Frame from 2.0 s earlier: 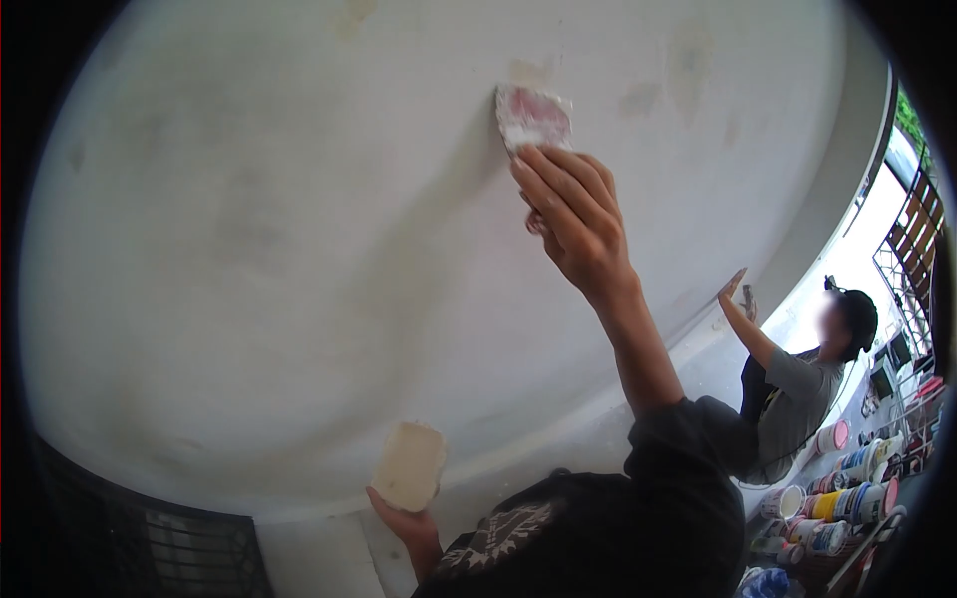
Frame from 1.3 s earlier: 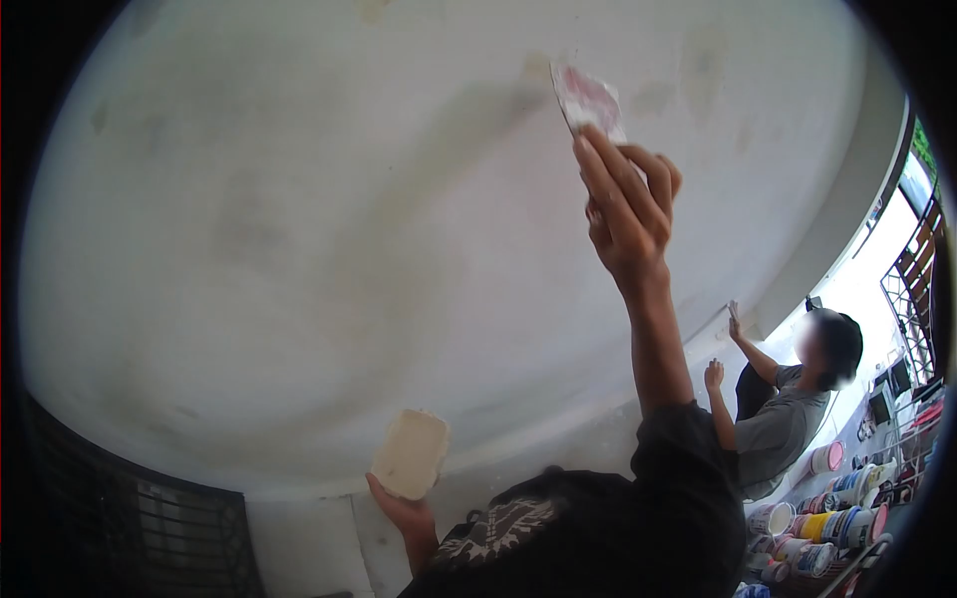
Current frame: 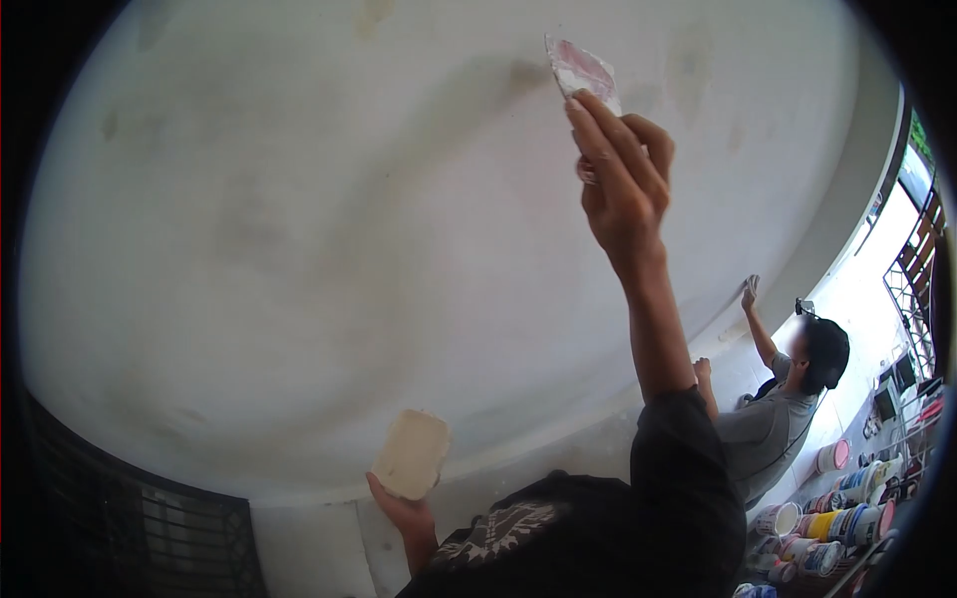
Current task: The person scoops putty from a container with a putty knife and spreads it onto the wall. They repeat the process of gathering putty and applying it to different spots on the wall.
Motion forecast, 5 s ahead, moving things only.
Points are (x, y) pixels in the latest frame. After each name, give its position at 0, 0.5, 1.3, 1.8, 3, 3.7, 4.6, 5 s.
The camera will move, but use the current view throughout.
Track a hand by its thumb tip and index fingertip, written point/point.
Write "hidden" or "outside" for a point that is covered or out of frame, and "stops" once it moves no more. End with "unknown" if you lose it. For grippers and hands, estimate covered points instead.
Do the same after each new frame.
cream rectangular putty container: (411, 454) (416, 445) (416, 447) (420, 452) (418, 445) (404, 455) (400, 463) (395, 475)
red putty knife: (585, 79) (570, 108) (533, 123) (551, 98) (550, 81) (591, 35) outside (526, 77)
left hand: (365, 477)/(384, 453) (372, 466)/(392, 442) (372, 468)/(391, 444) (375, 474)/(393, 450) (371, 467)/(391, 442) (364, 478)/(382, 454) (353, 486)/(372, 460) (346, 501)/(368, 473)
right hand: (568, 155)/(563, 119) (556, 167)/(557, 139) (553, 161)/(542, 138) (558, 151)/(555, 122) (536, 136)/(532, 105) (636, 28)/(633, 43) (703, 11)/(701, 5) (595, 121)/(563, 82)

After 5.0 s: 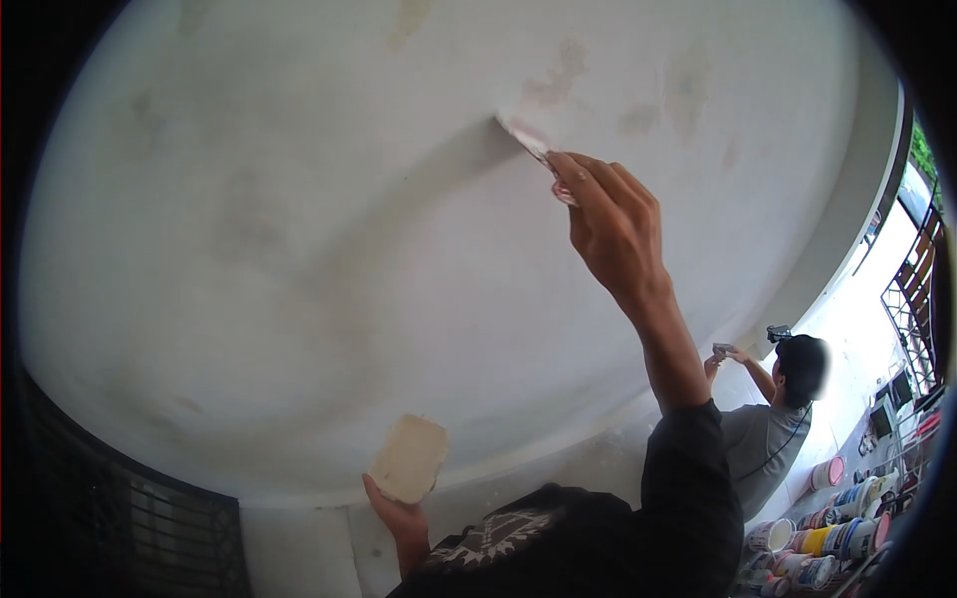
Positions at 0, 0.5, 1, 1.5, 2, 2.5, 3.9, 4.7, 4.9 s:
cream rectangular putty container: (408, 457) (409, 460) (420, 456) (420, 448) (411, 465) (398, 478) (381, 448) (367, 447) (366, 449)
red putty knife: (532, 144) (572, 103) (635, 24) (557, 135) (513, 215) (497, 375) (429, 418) (406, 424) (408, 428)
left hand: (363, 478)/(384, 456) (357, 483)/(379, 457) (363, 479)/(386, 453) (379, 464)/(396, 445) (372, 481)/(389, 462) (371, 498)/(376, 484) (349, 461)/(363, 448) (332, 460)/(347, 445) (331, 462)/(345, 447)
right hand: (579, 175)/(557, 149) (611, 142)/(598, 111) (660, 75)/(648, 42) (574, 175)/(562, 152) (534, 269)/(515, 245) (522, 384)/(516, 387) (440, 415)/(441, 418) (416, 434)/(415, 429) (417, 440)/(417, 435)

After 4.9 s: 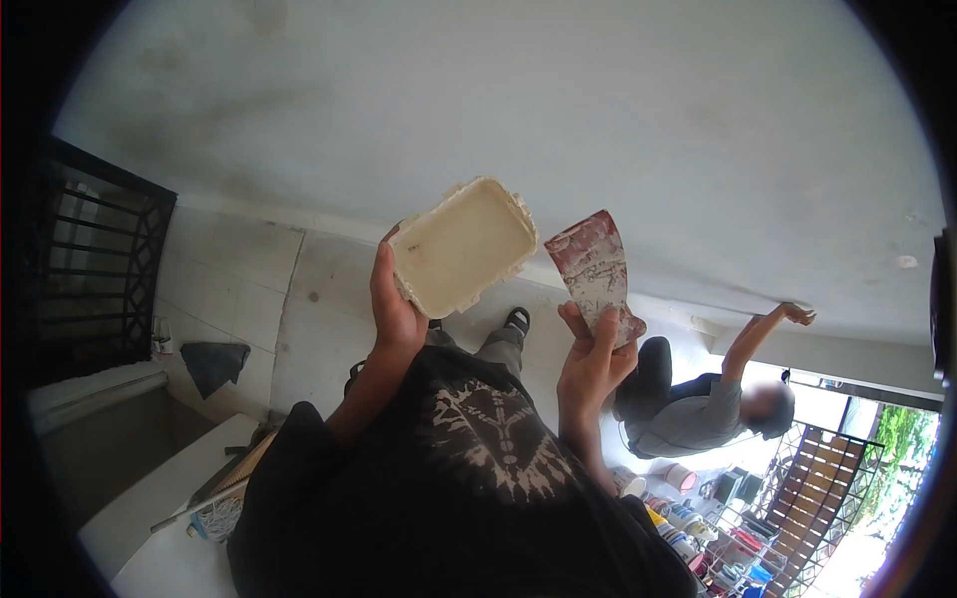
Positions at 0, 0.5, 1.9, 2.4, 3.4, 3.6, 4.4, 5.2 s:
red putty knife: (594, 272) (592, 274) (575, 281) (560, 284) (562, 278) (558, 284) (547, 308) (548, 312)
left hand: (376, 244)/(410, 219) (380, 246)/(415, 223) (383, 241)/(409, 221) (388, 241)/(413, 221) (387, 247)/(412, 228) (388, 251)/(410, 229) stops
right hand: (615, 312)/(600, 290) (615, 311)/(599, 291) (579, 313)/(567, 301) (574, 315)/(564, 305) (566, 310)/(558, 299) (567, 316)/(557, 307) (562, 340)/(549, 329) (561, 341)/(547, 328)

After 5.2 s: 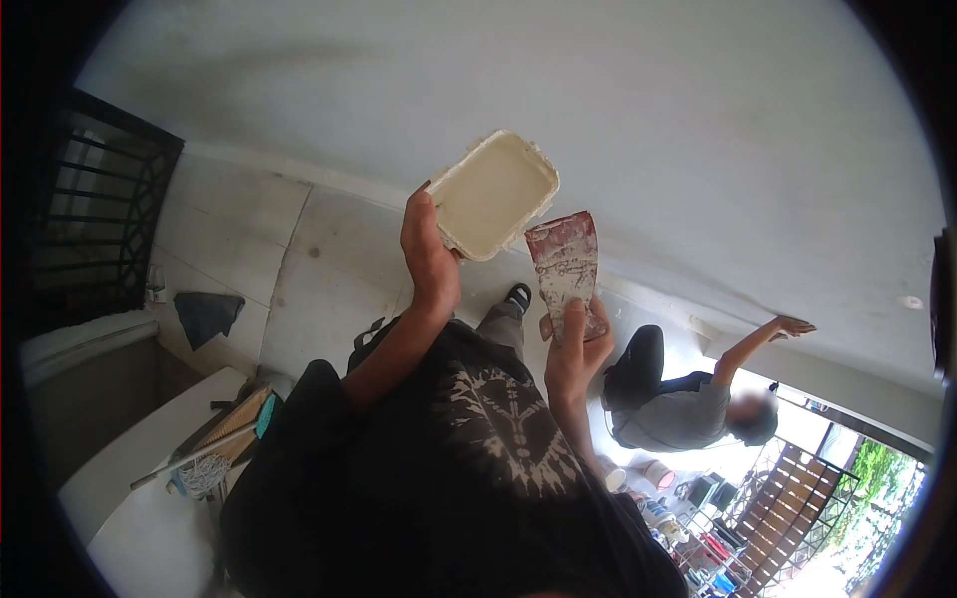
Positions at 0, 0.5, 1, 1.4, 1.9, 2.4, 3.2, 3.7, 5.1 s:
red putty knife: (567, 269) (562, 276) (553, 276) (557, 288) (495, 302) (502, 304) (508, 299) (543, 285) (511, 305)
right hand: (578, 299)/(563, 287) (568, 310)/(559, 300) (565, 308)/(557, 300) (564, 325)/(569, 303) (536, 345)/(526, 317) (545, 341)/(536, 312) (552, 339)/(542, 308) (575, 319)/(569, 299) (555, 338)/(549, 314)

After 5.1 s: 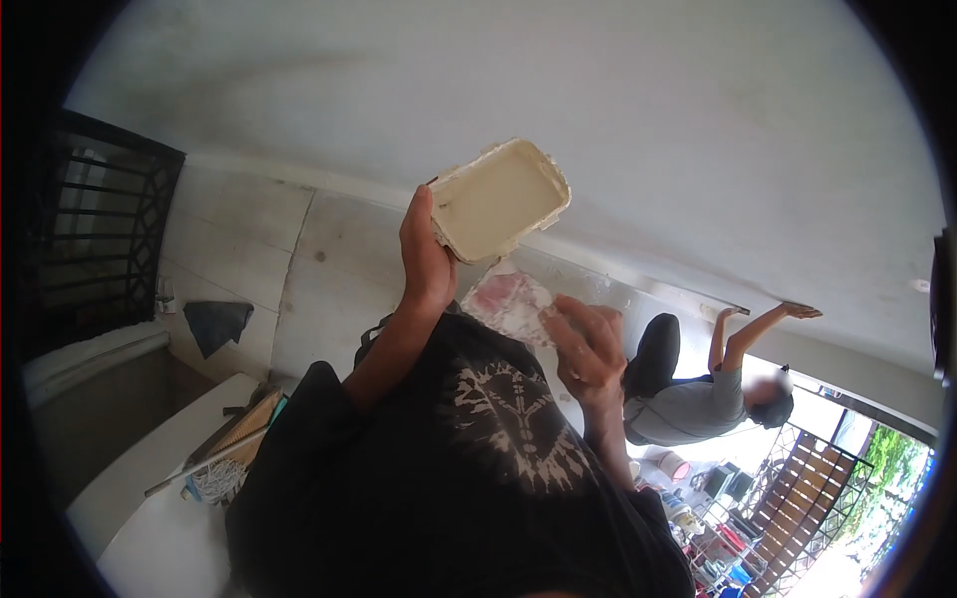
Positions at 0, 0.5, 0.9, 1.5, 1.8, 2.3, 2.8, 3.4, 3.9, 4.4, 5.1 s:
cream rectangular putty container: (499, 199) (501, 204) (504, 209) (506, 213) (501, 205) (513, 224) (502, 226) (498, 212) (497, 199) (504, 203) (517, 236)
red putty knife: (513, 303) (547, 281) (594, 271) (597, 254) (610, 269) (615, 237) (590, 225) (550, 246) (599, 246) (540, 293) (480, 328)
left hand: (418, 189)/(452, 178) (418, 190)/(452, 178) (421, 193)/(456, 180) (427, 205)/(452, 185) (420, 204)/(443, 183) (450, 211)/(471, 192) (450, 213)/(472, 196) (435, 200)/(459, 187) (429, 197)/(452, 182) (417, 203)/(451, 182) (424, 209)/(465, 194)
right hand: (560, 335)/(552, 312) (585, 321)/(574, 298) (619, 303)/(618, 283) (620, 292)/(599, 280) (629, 297)/(614, 285) (639, 263)/(644, 256) (611, 262)/(611, 250) (583, 275)/(575, 252) (608, 296)/(604, 285) (558, 334)/(561, 310) (529, 373)/(523, 341)

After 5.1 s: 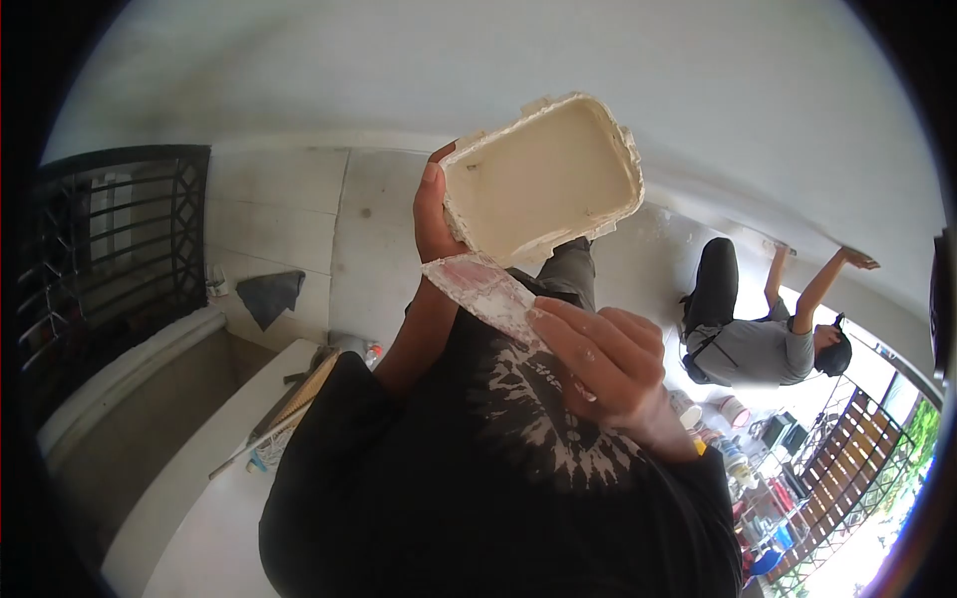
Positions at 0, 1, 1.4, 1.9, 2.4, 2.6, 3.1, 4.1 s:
cream rectangular putty container: (540, 179) (547, 182) (559, 189) (548, 180) (551, 178) (550, 176) (564, 192) (574, 217)
red putty knife: (495, 299) (511, 287) (503, 264) (496, 268) (504, 251) (582, 233) (627, 207) (647, 198)
left hand: (422, 163)/(473, 138) (428, 174)/(483, 145) (432, 180)/(490, 150) (413, 179)/(476, 146) (427, 174)/(479, 144) (436, 167)/(481, 135) (462, 159)/(506, 141) (482, 164)/(528, 157)
right hand: (557, 348)/(545, 314) (571, 338)/(557, 296) (556, 314)/(546, 278) (556, 323)/(541, 282) (559, 307)/(554, 269) (609, 282)/(616, 248) (662, 248)/(662, 223) (681, 236)/(679, 211)

